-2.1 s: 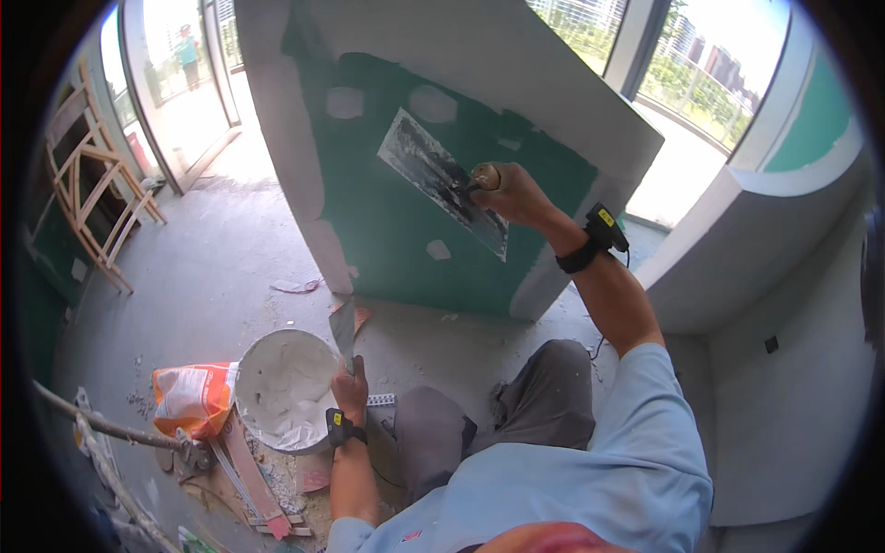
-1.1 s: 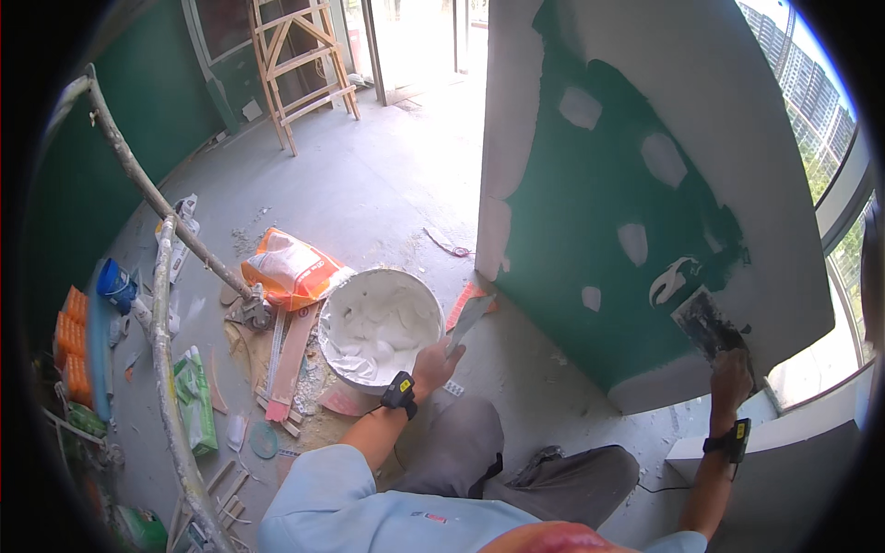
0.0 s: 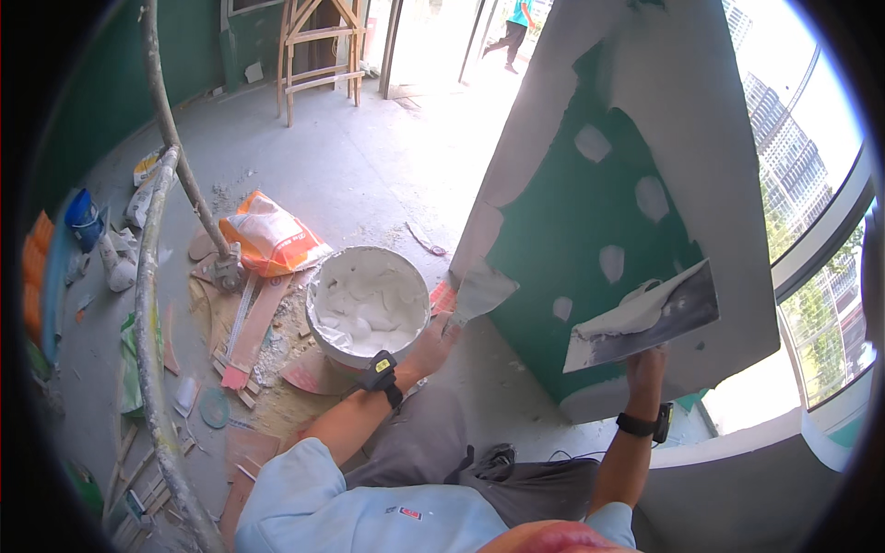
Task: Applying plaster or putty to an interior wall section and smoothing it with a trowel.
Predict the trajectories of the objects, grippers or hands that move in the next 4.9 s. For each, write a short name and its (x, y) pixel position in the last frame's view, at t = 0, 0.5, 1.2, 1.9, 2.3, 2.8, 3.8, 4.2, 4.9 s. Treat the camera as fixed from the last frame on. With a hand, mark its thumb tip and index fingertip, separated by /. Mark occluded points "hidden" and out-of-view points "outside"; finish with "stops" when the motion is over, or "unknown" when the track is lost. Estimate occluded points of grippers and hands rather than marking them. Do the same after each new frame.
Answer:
rectangular steel trowel with wooden handle: (644, 319) (685, 306) (619, 307) (543, 343) (564, 362) (638, 432) (693, 347) (777, 356) (679, 360)
wide putty knife: (474, 297) (519, 310) (518, 313) (547, 313) (517, 299) (466, 343) (454, 340) (464, 344) (437, 335)
left hand: (459, 328)/(457, 322) (482, 326)/(481, 344) (482, 327)/(479, 350) (503, 336)/(514, 305) (455, 294)/(490, 282) (429, 344)/(443, 333) (422, 344)/(435, 330) (425, 346)/(441, 333) (419, 340)/(432, 329)
right hand: (641, 333)/(644, 316) (710, 304)/(690, 269) (602, 331)/(597, 316) (570, 325)/(545, 307) (596, 353)/(571, 329) (651, 433)/(646, 412) (690, 355)/(694, 352) (773, 363)/(780, 354) (686, 372)/(688, 371)

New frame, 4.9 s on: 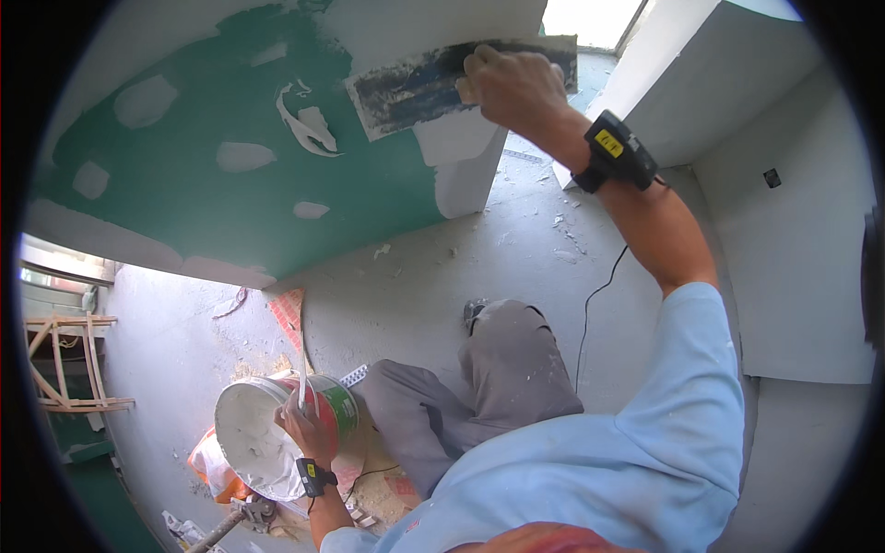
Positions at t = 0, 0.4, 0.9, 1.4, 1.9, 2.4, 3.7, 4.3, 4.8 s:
rectangular steel trowel with wooden handle: (454, 83) (456, 182) (473, 239) (553, 170) (386, 312) (536, 208) (441, 227) (433, 146) (411, 31)
wide putty knife: (303, 387) (278, 401) (281, 383) (387, 291) (300, 270) (285, 344) (217, 405) (228, 390) (245, 372)
left hand: (305, 409)/(294, 396) (294, 429)/(277, 420) (305, 405)/(303, 403) (360, 337)/(382, 343) (308, 351)/(292, 321) (299, 386)/(290, 372) (249, 429)/(239, 430) (259, 416)/(253, 412) (272, 403)/(271, 396)
right hand: (482, 80)/(482, 77) (461, 195)/(467, 194) (501, 237)/(498, 230) (532, 167)/(518, 162) (390, 270)/(345, 291) (570, 196)/(524, 182) (441, 237)/(440, 229) (431, 164)/(427, 163) (442, 45)/(440, 28)

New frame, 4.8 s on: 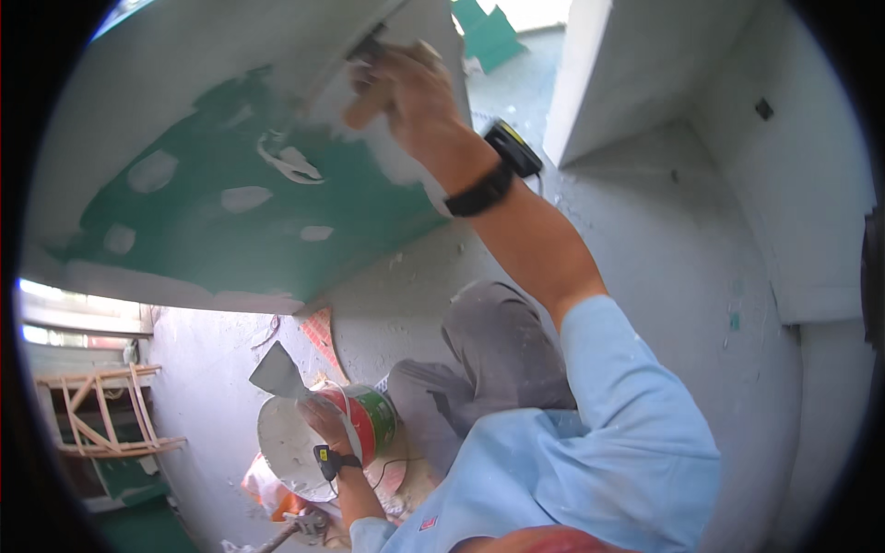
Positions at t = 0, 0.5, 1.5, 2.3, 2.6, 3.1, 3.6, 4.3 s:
rectangular steel trowel with wooden handle: (353, 66) (306, 25) (450, 111) (318, 7) (384, 89) (472, 179) (547, 199) (562, 154)
wide putty knife: (281, 376) (289, 370) (281, 379) (286, 376) (279, 373) (292, 333) (450, 164) (122, 242)
left hand: (307, 401)/(307, 397) (317, 395)/(322, 392) (308, 407)/(307, 402) (313, 400)/(318, 397) (307, 395)/(313, 393) (317, 360)/(329, 358) (413, 226)/(444, 237) (145, 242)/(171, 233)
right hand: (378, 70)/(375, 57) outside (469, 142)/(470, 136) outside (407, 87)/(415, 80) (487, 174)/(477, 165) (564, 171)/(558, 168) (577, 151)/(572, 156)

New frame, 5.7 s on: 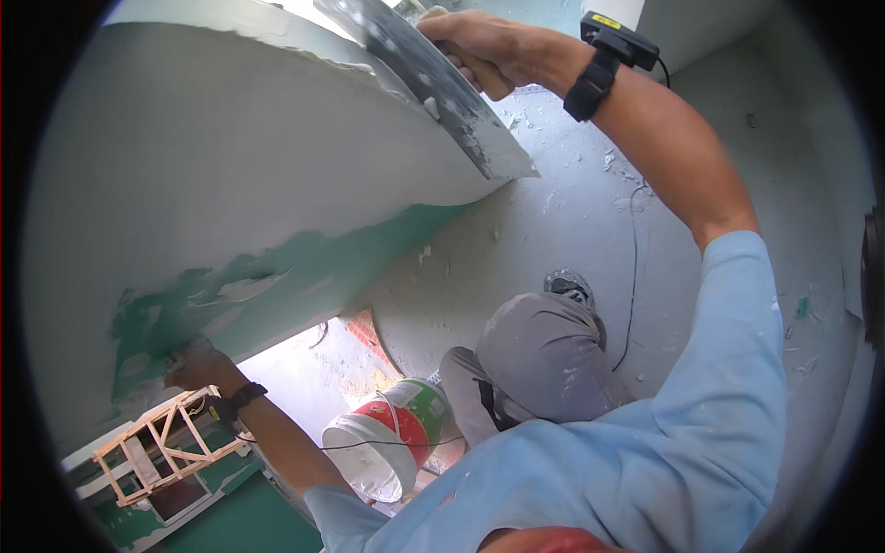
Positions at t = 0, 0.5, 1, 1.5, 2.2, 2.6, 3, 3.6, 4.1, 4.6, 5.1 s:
rectangular steel trowel with wooden handle: (426, 76) hidden (398, 335) outside hidden hidden outside (286, 443) (292, 414) (303, 412) (352, 429)
wide putty knife: (149, 371) (174, 391) (235, 401) (154, 395) (165, 373) (200, 377) (314, 426) (321, 477) (349, 460) (377, 442) (305, 471)
left hand: (169, 365)/(173, 354) (200, 400)/(223, 379) (270, 436)/(309, 425) (174, 387)/(192, 371) (188, 374)/(200, 352) (228, 386)/(245, 370) (335, 441)/(355, 429) (346, 496)/(354, 491) (391, 436)/(393, 440) (364, 458)/(365, 462) (328, 497)/(333, 485)

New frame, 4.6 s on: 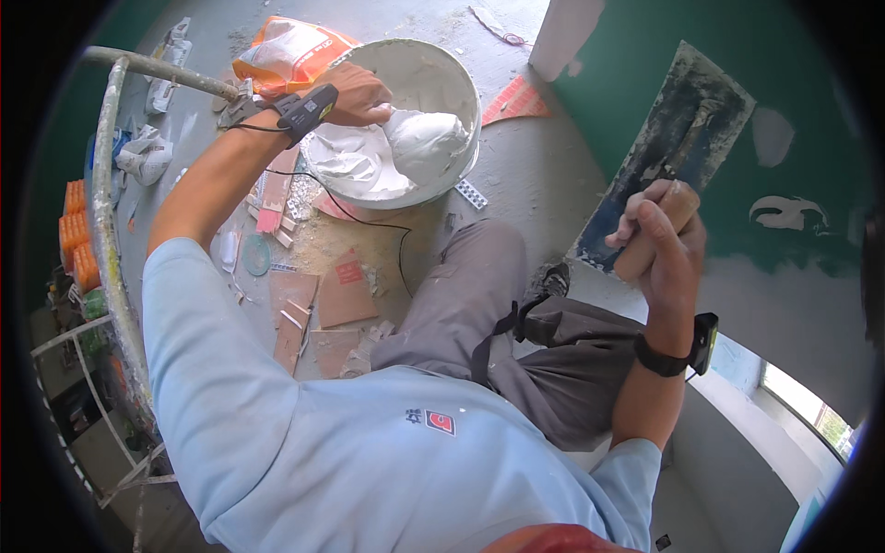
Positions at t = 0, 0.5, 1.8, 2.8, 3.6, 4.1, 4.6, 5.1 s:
rectangular steel trowel with wooden handle: (666, 159) (562, 174) (719, 69) (549, 95) (582, 28) outside (561, 88) (545, 75)
wide putty knife: (412, 133) (413, 22) (290, 41) (237, 165) (251, 193) (249, 184) (254, 166) (238, 180)
left hand: (380, 111)/(363, 107) (337, 63)/(361, 72) (294, 77)/(291, 79) (273, 172)/(286, 168) (283, 194)/(285, 191) (287, 185)/(290, 180) (304, 174)/(320, 169) (284, 208)/(291, 206)
right hand: (650, 193)/(643, 192) (529, 209)/(533, 176) (677, 84)/(708, 60) (526, 100)/(535, 95) (551, 48)/(561, 49) outside (534, 103)/(540, 96) (523, 93)/(527, 94)

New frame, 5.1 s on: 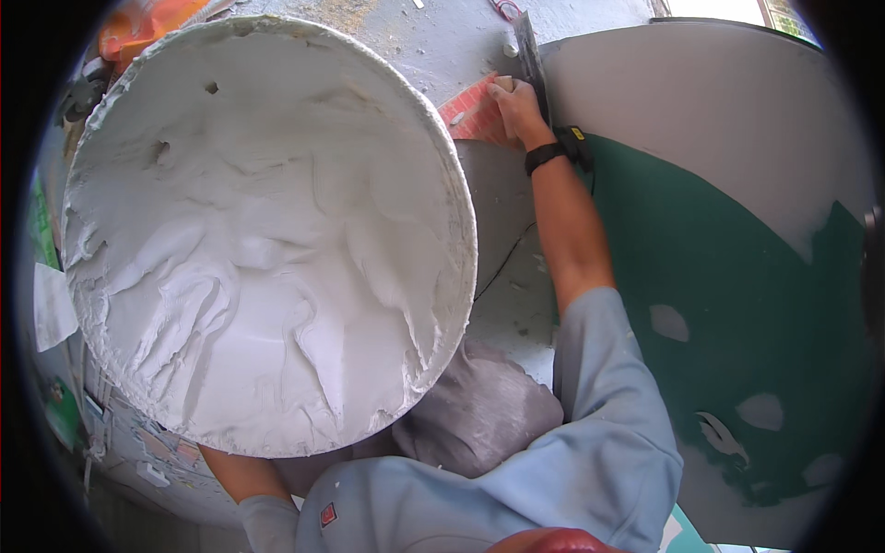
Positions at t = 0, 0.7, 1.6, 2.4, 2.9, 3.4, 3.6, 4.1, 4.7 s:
rectangular steel trowel with wooden handle: (532, 72) (572, 79) (518, 139) (558, 107) outside (754, 137) (611, 161) (551, 107) (524, 100)
wide putty knife: (53, 307) (63, 372) (62, 340) (64, 313) (73, 294) (67, 311) (65, 297) (65, 310) (69, 331)
left hand: (120, 335)/(127, 303) (89, 345)/(89, 321) (107, 321)/(113, 286) (108, 304)/(115, 269) (110, 297)/(114, 268) (104, 303)/(111, 266) (118, 300)/(130, 260) (128, 340)/(134, 309) (120, 334)/(127, 306)
right hand: (489, 85)/(492, 85) (521, 80)/(535, 79) (484, 127)/(503, 116) (507, 127)/(526, 112) outside (629, 68)/(683, 67) (552, 154)/(575, 147) (499, 118)/(508, 113) (493, 119)/(503, 118)

